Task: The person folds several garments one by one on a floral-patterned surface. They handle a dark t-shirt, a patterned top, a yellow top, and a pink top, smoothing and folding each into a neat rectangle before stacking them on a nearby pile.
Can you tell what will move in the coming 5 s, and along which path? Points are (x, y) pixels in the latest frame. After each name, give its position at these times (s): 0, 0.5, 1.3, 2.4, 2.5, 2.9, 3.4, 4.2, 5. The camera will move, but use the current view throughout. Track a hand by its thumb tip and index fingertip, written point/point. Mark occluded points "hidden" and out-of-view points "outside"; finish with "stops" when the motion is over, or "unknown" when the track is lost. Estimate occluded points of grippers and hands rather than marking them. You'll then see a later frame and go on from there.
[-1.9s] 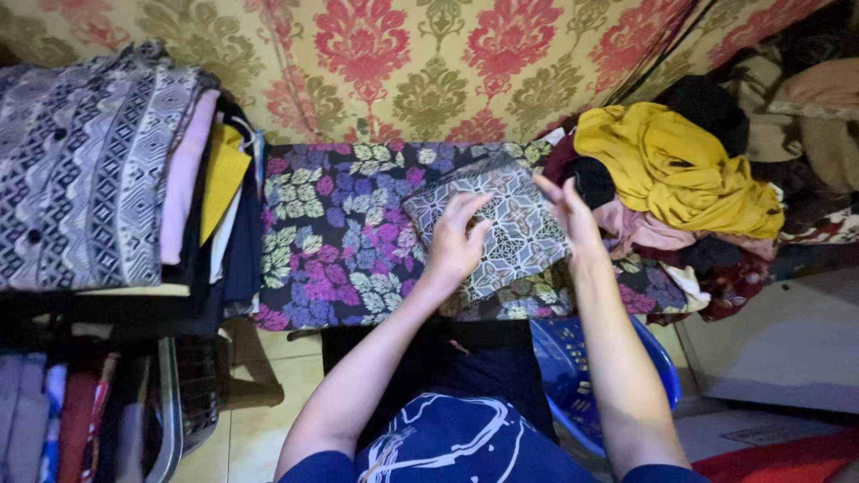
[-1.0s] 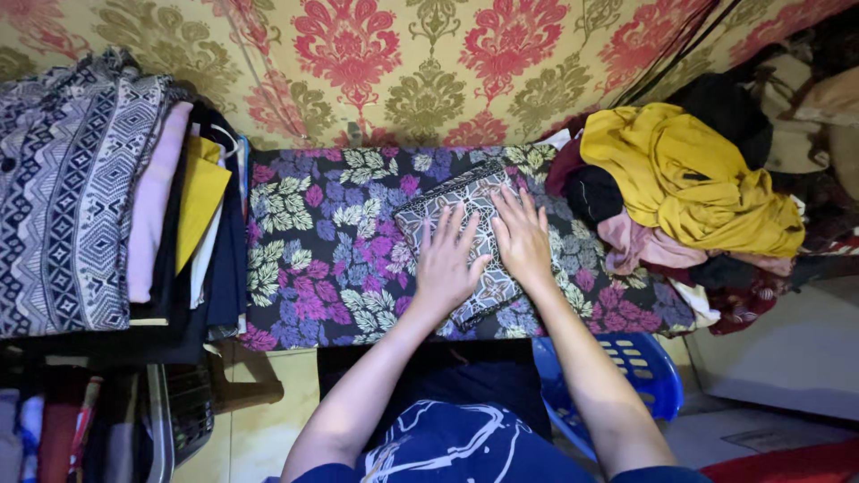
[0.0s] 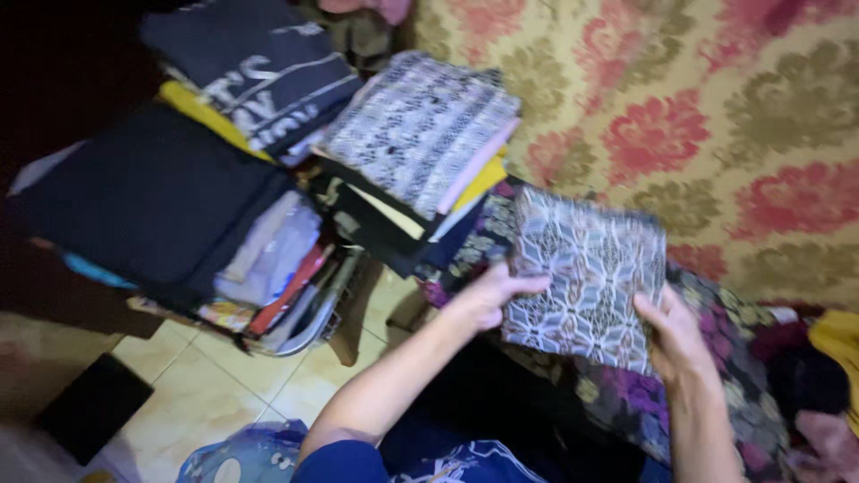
grey geometric patterned top: (585, 279) outside outside (205, 1) stops
yellow top with black trim: (838, 356) (838, 356) (838, 356) (838, 356) (838, 356) (838, 356) outside outside (849, 335)
left hand: (546, 284)/(557, 261) outside outside outside (438, 10)/outside (721, 226)/(729, 175) (747, 419)/(753, 377) (804, 296)/(814, 252) (649, 219)/(684, 234)
right hand: (634, 299)/(632, 271) outside outside (401, 49)/(394, 2) (433, 58)/(436, 11) (710, 226)/(729, 193) outside (732, 367)/(775, 333) (767, 304)/(747, 298)

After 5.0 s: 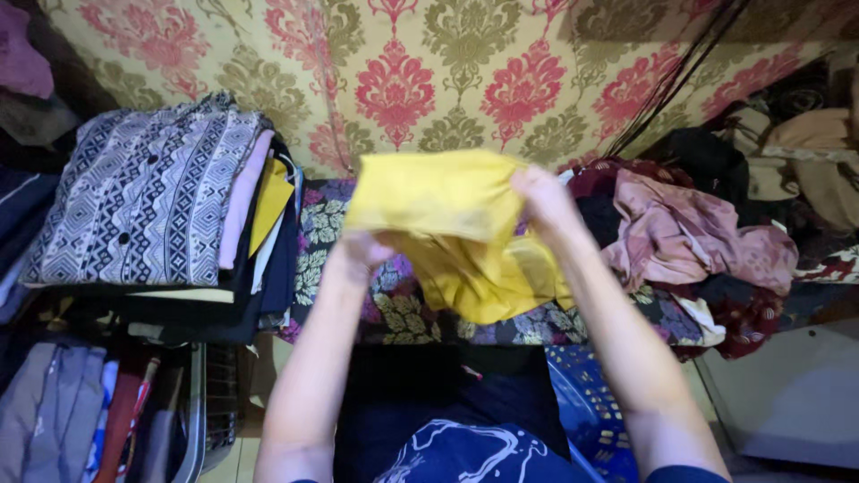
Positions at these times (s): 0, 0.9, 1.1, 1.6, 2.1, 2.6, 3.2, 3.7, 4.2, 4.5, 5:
yellow top with black trim: (456, 228) (447, 251) (441, 255) (474, 268) (487, 262) (480, 147) (604, 176) (765, 143) (731, 221) (733, 145) (561, 247)
left hand: (377, 168)/(415, 161) (333, 212)/(360, 213) (321, 233)/(350, 229) (382, 283)/(382, 279) (440, 224)/(436, 218) outside (349, 68)/(330, 29) outside outside outside (414, 196)/(450, 175)
right hand: (510, 176)/(499, 178) (505, 238)/(505, 227) (493, 243)/(499, 235) (582, 251)/(584, 243) (573, 291)/(580, 255) (711, 96)/(698, 66) outside outside outside outside outside

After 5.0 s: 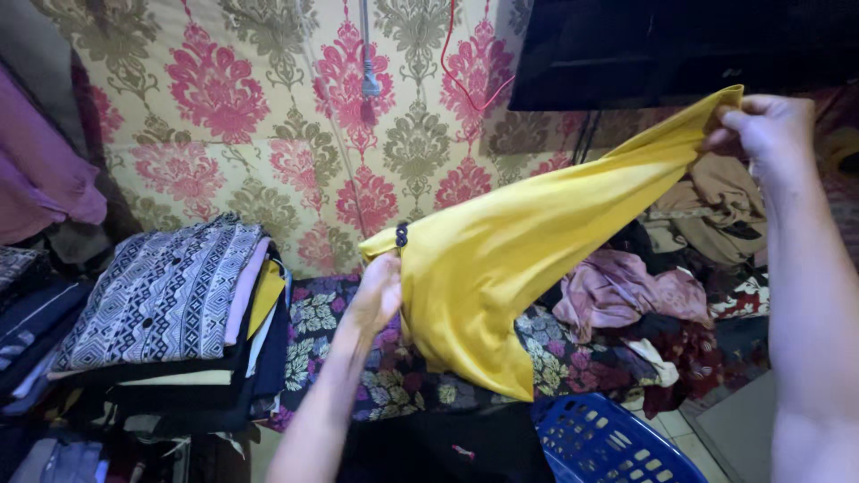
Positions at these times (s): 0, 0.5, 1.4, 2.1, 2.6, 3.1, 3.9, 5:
yellow top with black trim: (490, 262) (459, 191) (427, 288) (438, 224) (418, 226) (398, 242) (440, 216) (437, 331)
left hand: (389, 257)/(415, 242) (350, 157)/(345, 144) (343, 178)/(348, 174) (333, 90)/(321, 71) (340, 107)/(336, 70) (366, 140)/(368, 101) (333, 134)/(336, 120) (360, 425)/(372, 409)
right hand: (728, 111)/(720, 109) (792, 82)/(785, 77) (531, 215)/(500, 214) (525, 152)/(508, 111) (516, 159)/(499, 143) (467, 213)/(445, 189) (515, 139)/(517, 129) (509, 410)/(513, 394)

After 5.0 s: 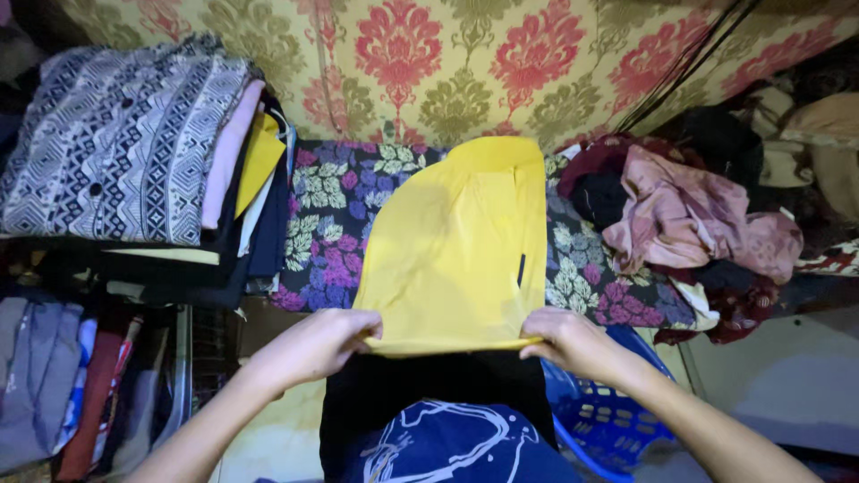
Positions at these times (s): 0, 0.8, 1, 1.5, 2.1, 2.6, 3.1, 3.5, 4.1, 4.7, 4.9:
yellow top with black trim: (459, 255) (458, 218) (456, 223) (454, 210) (455, 217) (463, 126) (468, 237) (473, 233) (471, 226) stops
left hand: (356, 346)/(370, 332) (448, 229)/(440, 192) (436, 232)/(427, 196) (434, 270)/(447, 275) (449, 236)/(450, 230) (417, 143)/(429, 143) (412, 253)/(415, 247) (427, 238)/(423, 213) (461, 238)/(438, 202) (420, 270)/(437, 240) (421, 258)/(439, 231)
right hand: (523, 356)/(531, 340) (489, 206)/(495, 181) (500, 211)/(502, 188) (464, 168)/(475, 158) (471, 186)/(466, 191) (536, 139)/(516, 126) (528, 255)/(522, 251) (533, 234)/(539, 211) (493, 230)/(505, 196) (503, 267)/(477, 237) (515, 254)/(488, 227)

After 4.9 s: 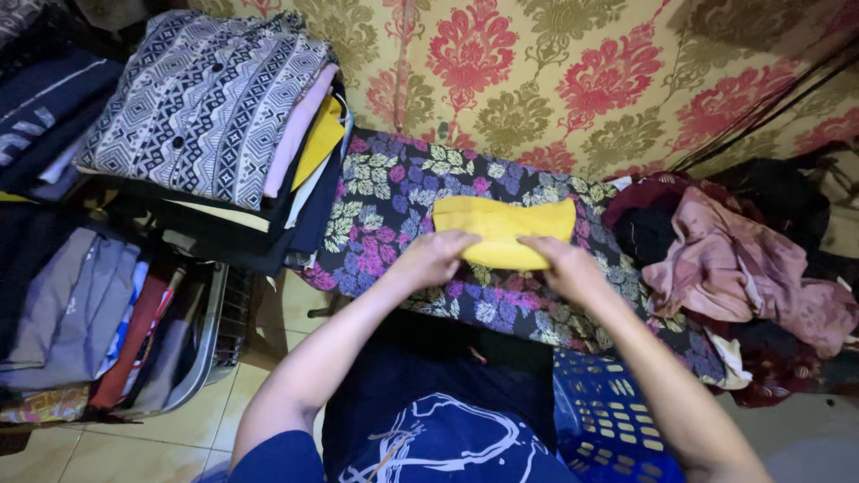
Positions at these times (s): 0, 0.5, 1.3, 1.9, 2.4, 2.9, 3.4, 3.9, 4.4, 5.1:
yellow top with black trim: (503, 231) (478, 212) (173, 59) (201, 91) (195, 77) stops
pink patterned top: (741, 268) (741, 268) (741, 268) (741, 268) (741, 268) (741, 268) (743, 262) (665, 244) (515, 191) (422, 176)
left hand: (454, 254)/(476, 231) (413, 195)/(419, 161) (185, 142)/(147, 83) (179, 100)/(112, 59) (176, 87)/(98, 41) (475, 177)/(447, 122) (534, 251)/(526, 211) (545, 205)/(561, 219) (483, 152)/(501, 140) (355, 156)/(365, 138)
right hand: (545, 267)/(523, 236) (529, 187)/(496, 168) (243, 19)/outside (135, 30)/(117, 6) outside (476, 146)/(467, 129) (711, 258)/(740, 244) (571, 256)/(569, 240) (537, 234)/(550, 207) (549, 211)/(546, 203)

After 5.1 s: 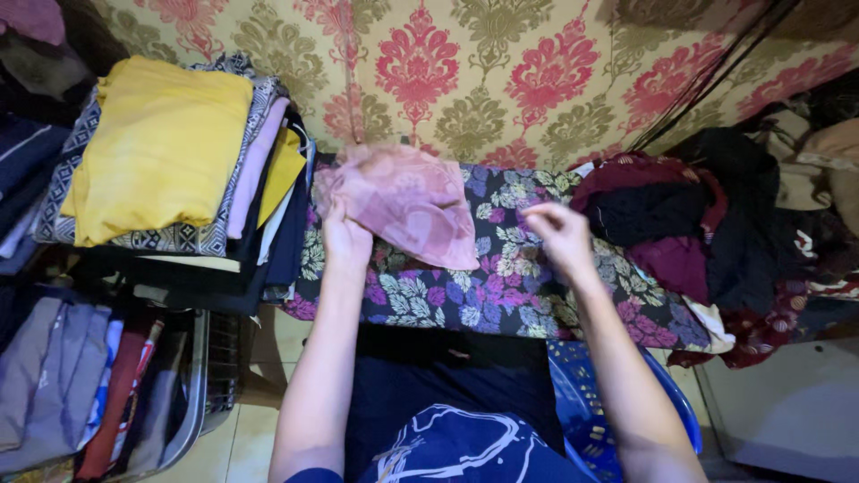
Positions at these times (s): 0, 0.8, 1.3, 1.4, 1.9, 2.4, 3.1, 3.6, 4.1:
pink patterned top: (400, 204) (384, 201) (385, 218) (391, 223) (413, 217) (386, 246) (377, 351) (462, 372) (463, 368)
left hand: (333, 193)/(341, 174) (446, 262)/(446, 256) (441, 256)/(450, 247) (446, 240)/(466, 228) outside outside outside (466, 133)/(469, 110) (486, 145)/(492, 146)
right hand: (528, 220)/(524, 212) (467, 246)/(454, 224) (460, 236)/(448, 224) (467, 228)/(456, 215) (505, 167)/(504, 110) (467, 175)/(463, 167) (527, 260)/(528, 252) (562, 154)/(578, 155) (530, 231)/(540, 221)

